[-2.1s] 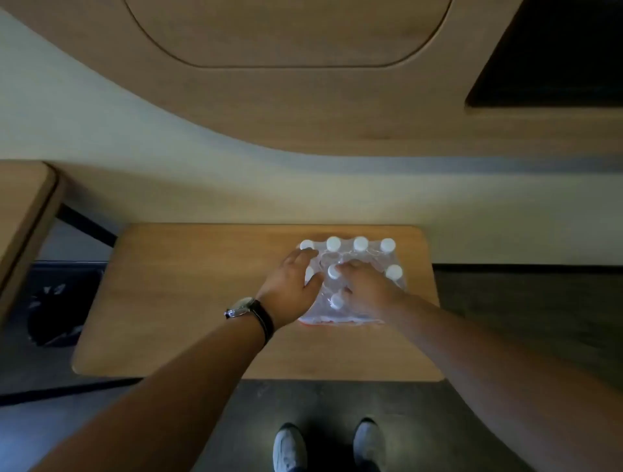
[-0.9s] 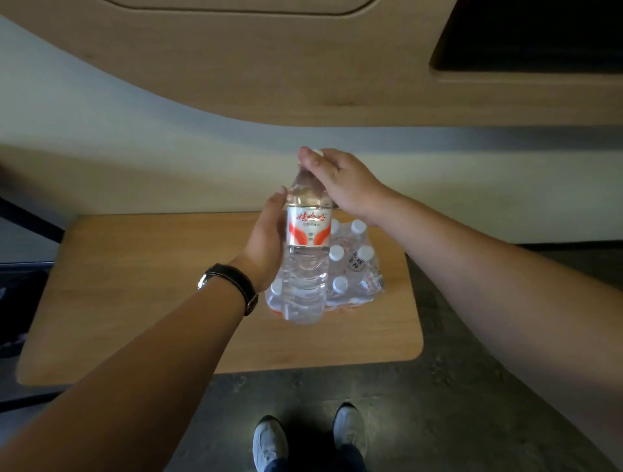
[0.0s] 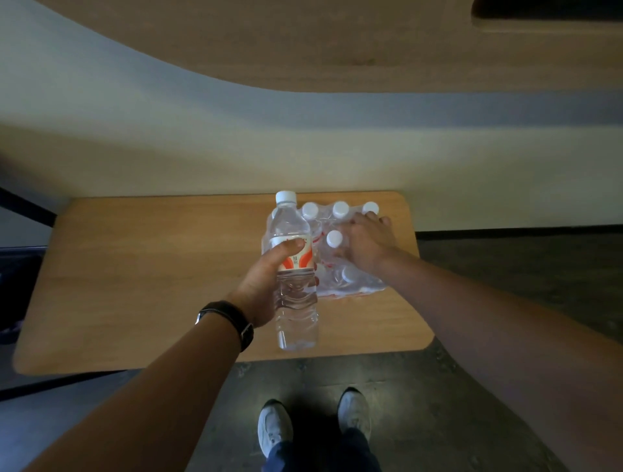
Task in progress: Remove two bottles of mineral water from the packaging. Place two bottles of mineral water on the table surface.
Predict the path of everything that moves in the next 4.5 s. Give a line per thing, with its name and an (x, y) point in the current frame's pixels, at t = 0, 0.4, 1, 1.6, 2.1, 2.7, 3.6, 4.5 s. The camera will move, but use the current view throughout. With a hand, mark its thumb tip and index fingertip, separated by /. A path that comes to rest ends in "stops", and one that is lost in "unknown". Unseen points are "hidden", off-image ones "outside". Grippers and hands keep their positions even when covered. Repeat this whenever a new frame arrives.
clear water bottle with red and white label: (293, 274) (285, 268) (268, 271) outside hidden hidden hidden hidden
clear water bottle with red and white label: (332, 251) (336, 244) (387, 235) outside hidden hidden hidden hidden
left hand: (306, 244)/(316, 257) (296, 239)/(308, 253) (275, 234)/(287, 241) outside/(62, 469) unknown
right hand: (331, 251)/(341, 233) (335, 237)/(338, 222) (407, 136)/(381, 174) (77, 300)/(142, 318) unknown

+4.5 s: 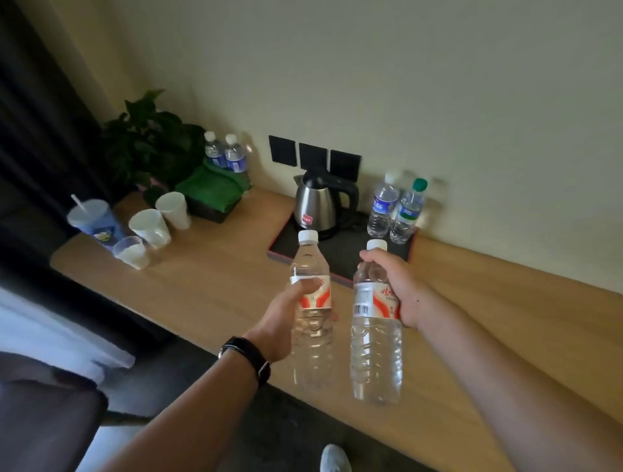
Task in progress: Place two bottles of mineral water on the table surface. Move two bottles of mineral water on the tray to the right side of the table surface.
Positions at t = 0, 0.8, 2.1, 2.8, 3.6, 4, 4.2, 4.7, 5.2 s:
clear water bottle with red and white label: (311, 309) (342, 281) (339, 296) stops
clear water bottle with red and white label: (377, 325) (368, 296) (369, 303) stops
white-capped water bottle with blue label: (383, 207) (383, 207) (383, 207) (384, 207) (489, 253) (534, 330) (539, 338) (524, 334) (524, 334)
green-capped water bottle with blue and green label: (408, 212) (408, 212) (408, 212) (408, 211) (518, 270) (571, 355) (570, 365) (571, 370) (571, 370)
left hand: (323, 287)/(332, 301) (347, 284)/(353, 260) (341, 250)/(364, 228) (390, 184)/(397, 170) (508, 230)/(516, 225) (557, 311)/(569, 314) (568, 321)/(582, 322) (562, 326)/(589, 304) (430, 260)/(433, 252)
right hand: (356, 259)/(357, 271) (364, 270)/(367, 265) (394, 236)/(386, 237) (412, 195)/(419, 176) (529, 251)/(549, 240) (586, 341)/(606, 339) (588, 353)/(610, 350) (576, 334)/(606, 321) (433, 266)/(435, 249)

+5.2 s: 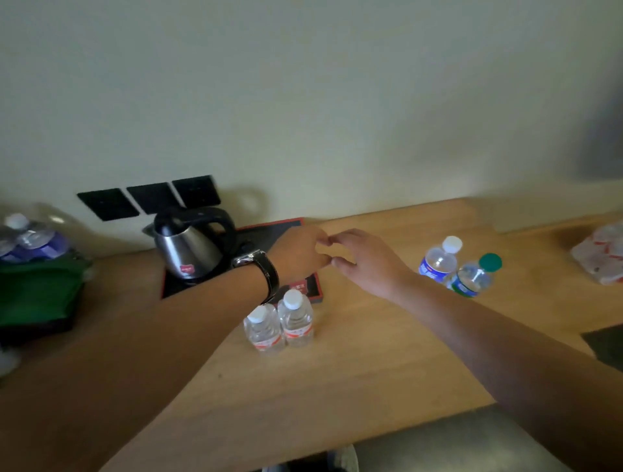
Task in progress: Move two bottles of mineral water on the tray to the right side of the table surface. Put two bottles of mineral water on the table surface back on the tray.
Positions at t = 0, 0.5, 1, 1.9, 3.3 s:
clear water bottle with red and white label: (264, 331) (264, 331) (265, 329) (261, 236) (265, 218)
clear water bottle with red and white label: (296, 319) (296, 319) (295, 321) (288, 236) (288, 212)
left hand: (330, 257)/(328, 248) (272, 317)/(266, 294) (263, 326)/(259, 307) (258, 214)/(251, 212) (263, 195)/(260, 189)
right hand: (336, 261)/(329, 244) (283, 321)/(281, 291) (287, 316)/(288, 297) (278, 214)/(281, 205) (280, 192)/(281, 182)

